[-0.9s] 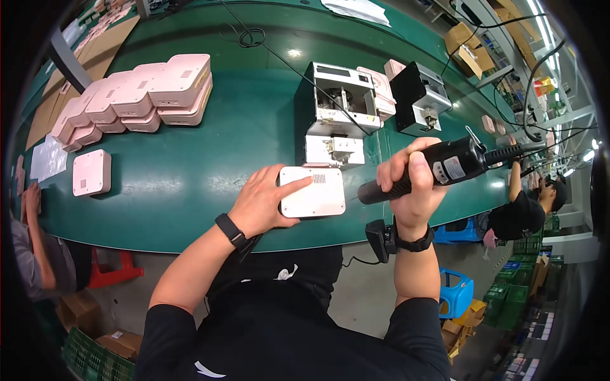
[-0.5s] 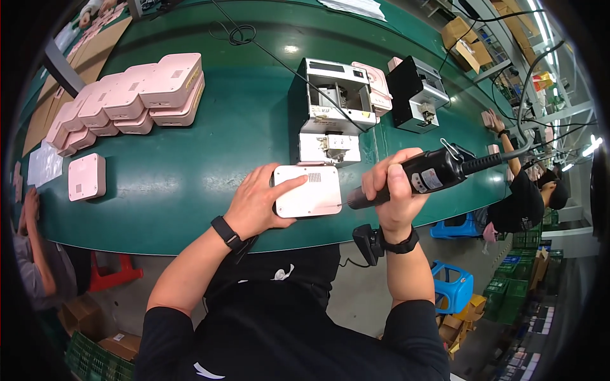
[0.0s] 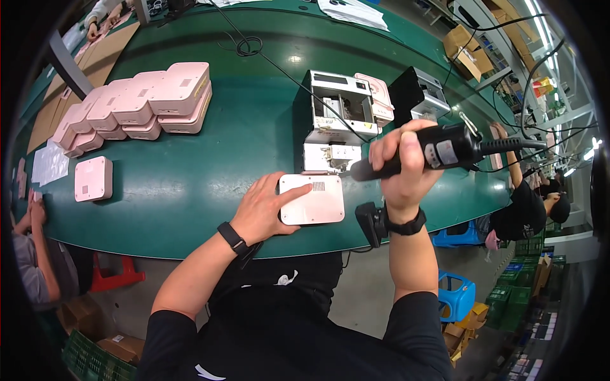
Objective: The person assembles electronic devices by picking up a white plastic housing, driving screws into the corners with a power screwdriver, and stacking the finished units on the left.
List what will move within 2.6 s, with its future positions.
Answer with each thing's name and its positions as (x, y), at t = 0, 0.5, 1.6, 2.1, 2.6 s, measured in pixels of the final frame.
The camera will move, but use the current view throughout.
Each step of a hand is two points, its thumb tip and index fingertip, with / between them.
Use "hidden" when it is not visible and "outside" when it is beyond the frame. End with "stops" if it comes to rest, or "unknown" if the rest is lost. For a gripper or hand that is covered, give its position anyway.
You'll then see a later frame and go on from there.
black power screwdriver: (422, 153) (395, 188) (409, 137) (345, 195) (318, 194)
right hand: (402, 132)/(403, 127) (376, 175)/(376, 163) (401, 115)/(398, 118) (301, 197)/(316, 177) (274, 204)/(288, 188)

